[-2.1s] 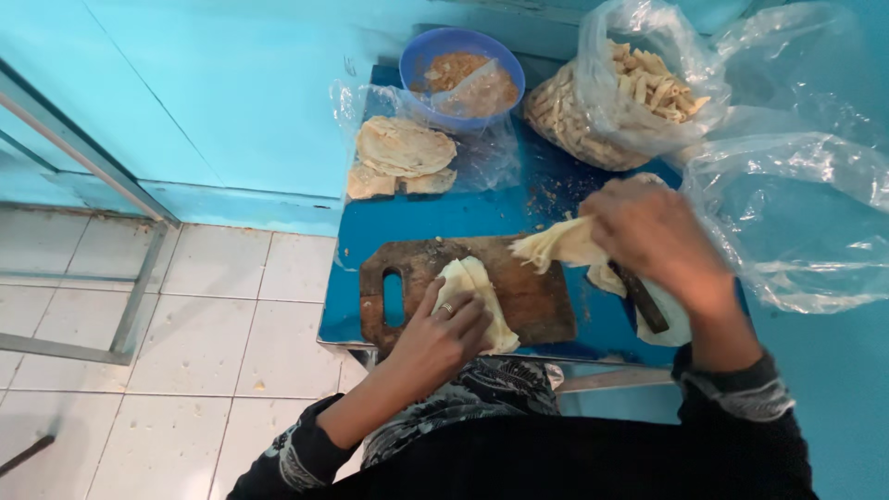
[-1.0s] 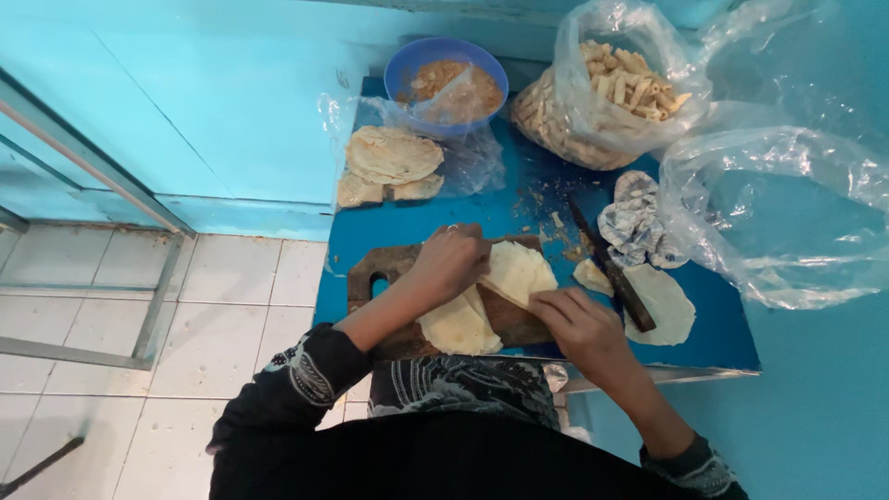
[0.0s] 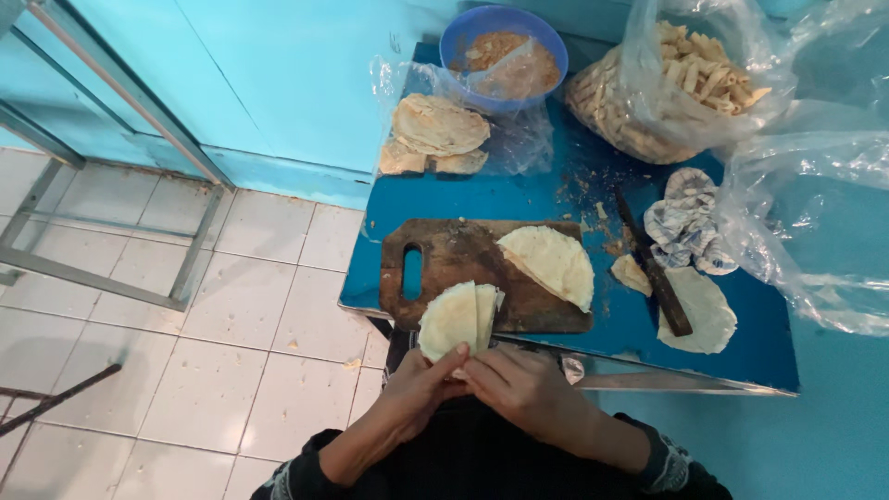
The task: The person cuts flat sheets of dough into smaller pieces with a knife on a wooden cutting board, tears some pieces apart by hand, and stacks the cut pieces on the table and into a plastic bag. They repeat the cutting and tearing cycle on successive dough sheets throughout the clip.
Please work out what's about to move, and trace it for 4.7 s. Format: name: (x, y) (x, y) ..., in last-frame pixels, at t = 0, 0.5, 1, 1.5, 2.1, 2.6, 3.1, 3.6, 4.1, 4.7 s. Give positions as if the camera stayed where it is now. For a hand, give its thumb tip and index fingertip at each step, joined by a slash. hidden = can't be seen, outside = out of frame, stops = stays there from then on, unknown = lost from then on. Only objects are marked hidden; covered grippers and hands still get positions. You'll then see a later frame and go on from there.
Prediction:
stack of half-round dough sheets: (458, 321) (464, 342) (554, 237) (561, 257) (569, 263) (569, 264) (564, 255) (545, 238) (603, 199) (497, 274)
dark-handled knife: (653, 267) (653, 267) (653, 267) (653, 267) (653, 267) (653, 267) (653, 267) (653, 267) (698, 280) (694, 276)
left hand: (460, 347)/(475, 354) (447, 357)/(460, 347) (531, 236)/(530, 231) (533, 238)/(529, 218) (541, 258)/(546, 244) (548, 249)/(531, 231) (532, 248)/(530, 231) (528, 225)/(519, 180) (605, 201)/(604, 133) (471, 286)/(447, 234)
right hand: (474, 392)/(467, 370) (504, 375)/(452, 274) (585, 255)/(597, 207) (590, 288)/(601, 253) (599, 275)/(605, 270) (589, 306)/(594, 296) (580, 296)/(589, 285) (565, 286)/(579, 262) (648, 286)/(670, 265) (677, 289)/(690, 258)

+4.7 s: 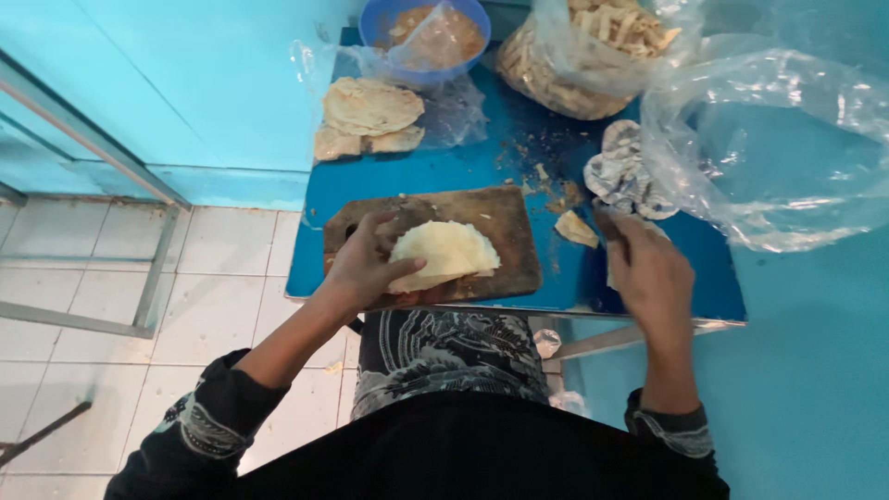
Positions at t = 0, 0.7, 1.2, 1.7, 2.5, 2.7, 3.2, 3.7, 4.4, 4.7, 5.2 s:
dark-handled knife: (607, 225) (548, 322) (574, 312) (578, 331) (496, 274) (475, 280) (453, 278) (461, 287) (454, 283) stops
left hand: (416, 267)/(390, 220) (417, 295)/(412, 277) (419, 300)/(414, 283) (424, 297)/(419, 269) (406, 286)/(399, 273) (409, 294)/(404, 281) (418, 299)/(406, 286) (427, 277)/(465, 255) (426, 271)/(454, 252) (435, 245)/(437, 252) (440, 231)/(432, 243)
right hand: (611, 247)/(620, 216) (588, 365)/(594, 334) (623, 346)/(626, 312) (615, 361)/(613, 328) (528, 340)/(535, 297) (510, 341)/(509, 299) (480, 364)/(481, 317) (481, 365)/(482, 314) (481, 349)/(476, 304) (468, 323)/(468, 281) (484, 344)/(469, 290)

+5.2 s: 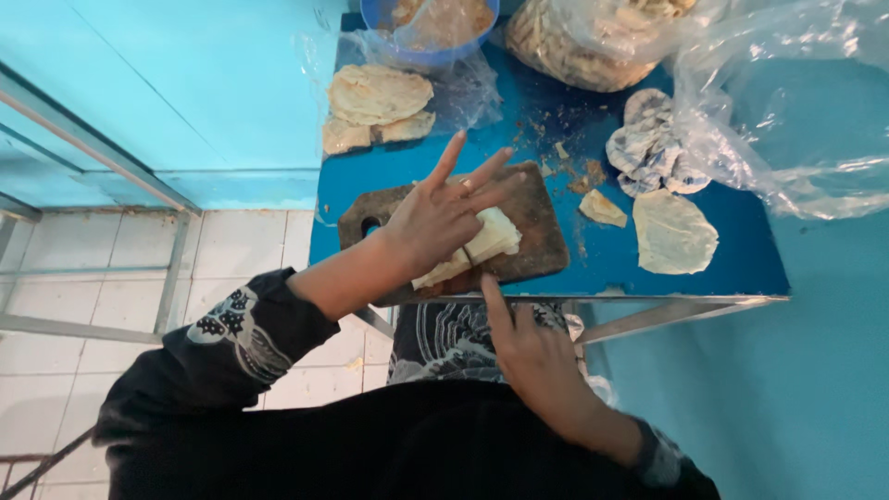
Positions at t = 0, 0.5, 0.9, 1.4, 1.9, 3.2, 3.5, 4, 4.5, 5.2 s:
stack of half-round dough sheets: (472, 246) (468, 236) (467, 238) (464, 241) (539, 201) (683, 241) (698, 238) (675, 243) (706, 229) (706, 229)
dark-handled knife: (474, 265) (646, 284) (557, 159) stops
single round dough sheet: (675, 232) (675, 232) (675, 232) (675, 232) (675, 232) (675, 232) (666, 248) (617, 228) (526, 251) (463, 247)
left hand: (456, 218)/(448, 231) (437, 252)/(420, 193) (446, 255)/(423, 220) (446, 260)/(441, 208) (429, 240)/(412, 196) (611, 212)/(612, 208) (629, 277)/(645, 246) (577, 198)/(572, 205) (488, 229)/(497, 226) (449, 246)/(452, 220)
right hand: (508, 332)/(490, 277) (665, 335)/(678, 286) (566, 198)/(575, 162) (475, 256)/(459, 210) (540, 220)/(531, 194) (702, 227)/(703, 217) (724, 221)/(723, 209) (704, 224)/(708, 220) (539, 261)/(544, 202) (475, 244)/(469, 194)

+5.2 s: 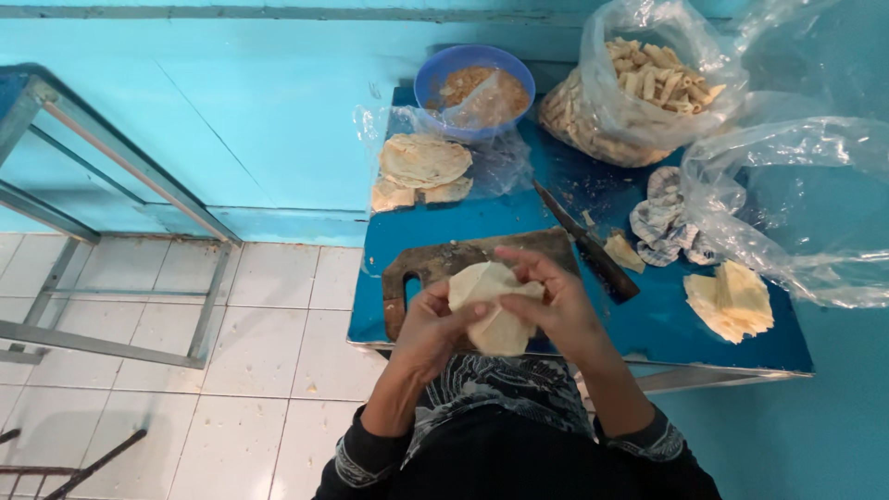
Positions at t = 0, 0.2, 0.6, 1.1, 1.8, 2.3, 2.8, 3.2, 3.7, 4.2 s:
single round dough sheet: (495, 307) (488, 301) (496, 279) (487, 311) (476, 310) (476, 330) (481, 301) (472, 293) stops
stack of round dough sheets: (424, 160) (424, 160) (424, 160) (424, 160) (424, 160) (424, 160) (424, 160) (424, 160) (419, 158) (452, 182)
small clear plastic bag with dough scraps: (447, 157) (447, 157) (447, 157) (447, 157) (447, 157) (447, 157) (447, 157) (447, 157) (447, 157) (468, 166)
left hand: (481, 305)/(484, 279) (470, 294)/(462, 286) (456, 285)/(446, 269) (468, 308)/(479, 283) (479, 326)/(466, 325) (477, 335)/(462, 341) (470, 302)/(469, 297) (441, 344)/(462, 328) (450, 331)/(460, 323) (447, 297)/(453, 273)
right hand: (505, 303)/(501, 256) (506, 289)/(506, 251) (517, 273)/(529, 243) (525, 298)/(528, 272) (511, 315)/(518, 297) (508, 301)/(504, 297) (503, 287)/(501, 253) (530, 313)/(509, 316) (422, 193)/(421, 175) (464, 177)/(465, 174)

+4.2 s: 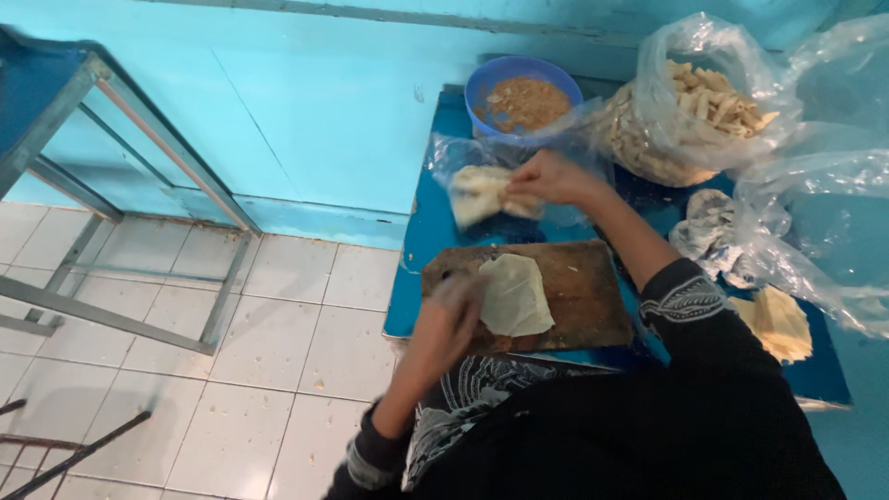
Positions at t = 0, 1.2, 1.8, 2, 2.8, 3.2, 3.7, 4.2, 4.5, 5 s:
stack of round dough sheets: (489, 189) (572, 281) (583, 287) stops
small clear plastic bag with dough scraps: (511, 174) (507, 184) (526, 111) (528, 138) (523, 132) (547, 128) (566, 127) stops
large clear plastic bag: (820, 187) (820, 187) (820, 187) outside (845, 179) (840, 179) (851, 187) outside outside outside
left hand: (480, 301)/(489, 278) (605, 187)/(546, 182) (490, 61)/(488, 62) (509, 91)/(511, 88) (500, 104)/(483, 106) (506, 128)/(476, 105) (737, 275)/(722, 168) (761, 205)/(764, 177) (817, 141)/(829, 107) (800, 200)/(784, 94)
right hand: (501, 185)/(502, 182) (551, 329)/(551, 294) (850, 246)/(848, 230) (769, 257)/(753, 248) (734, 142)/(740, 138) (723, 166)/(726, 169) (734, 143)/(734, 144) (786, 135)/(775, 138) (818, 105)/(802, 108) (792, 256)/(780, 256)

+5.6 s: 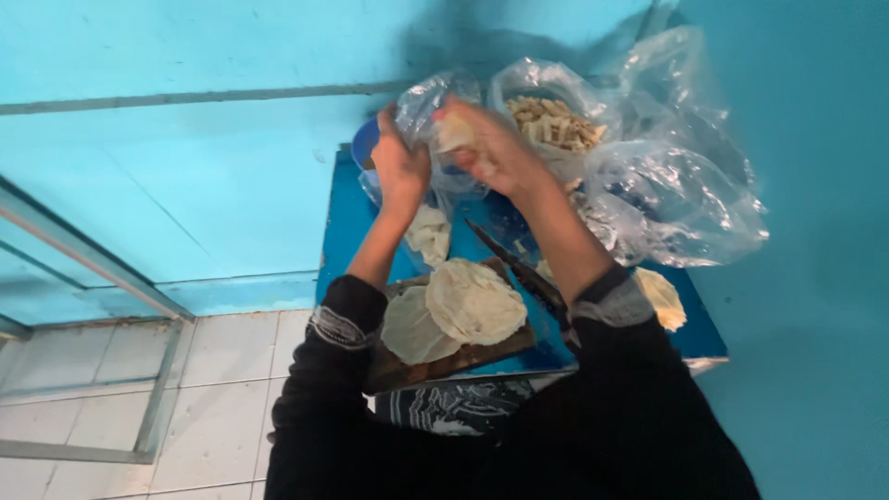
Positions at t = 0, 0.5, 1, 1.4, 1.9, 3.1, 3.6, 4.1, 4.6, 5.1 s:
single round dough sheet: (417, 326) (417, 326) (417, 326) (417, 326) (417, 326) (417, 326) (417, 326) (417, 326) (420, 326) (384, 333)
small clear plastic bag with dough scraps: (433, 167) (394, 169) (369, 192) (395, 218) (421, 217) (421, 217) (396, 207) (412, 198) (417, 212) (417, 212)
large clear plastic bag: (674, 167) (674, 167) (674, 167) (680, 162) (688, 131) (678, 167) stops
small dough scrap: (555, 276) (555, 276) (555, 276) (555, 276) (555, 276) (566, 249) hidden hidden hidden hidden
handful of dough pieces: (457, 135) (407, 166) hidden hidden hidden hidden hidden hidden hidden hidden
left hand: (416, 128)/(383, 75) (364, 115)/(339, 67) (289, 120)/(284, 79) (376, 222)/(353, 131) (388, 239)/(392, 152) (381, 292)/(350, 255) (426, 212)/(412, 217) (379, 190)/(384, 187) (407, 319)/(399, 308) (370, 319)/(362, 296)
right hand: (450, 96)/(437, 106) (373, 125)/(385, 106) (392, 214)/(367, 208) (656, 231)/(650, 223) (620, 163)/(670, 90) (574, 253)/(576, 246) (423, 194)/(424, 190) (472, 314)/(473, 297) (501, 292)/(499, 293) (491, 309)/(488, 298)

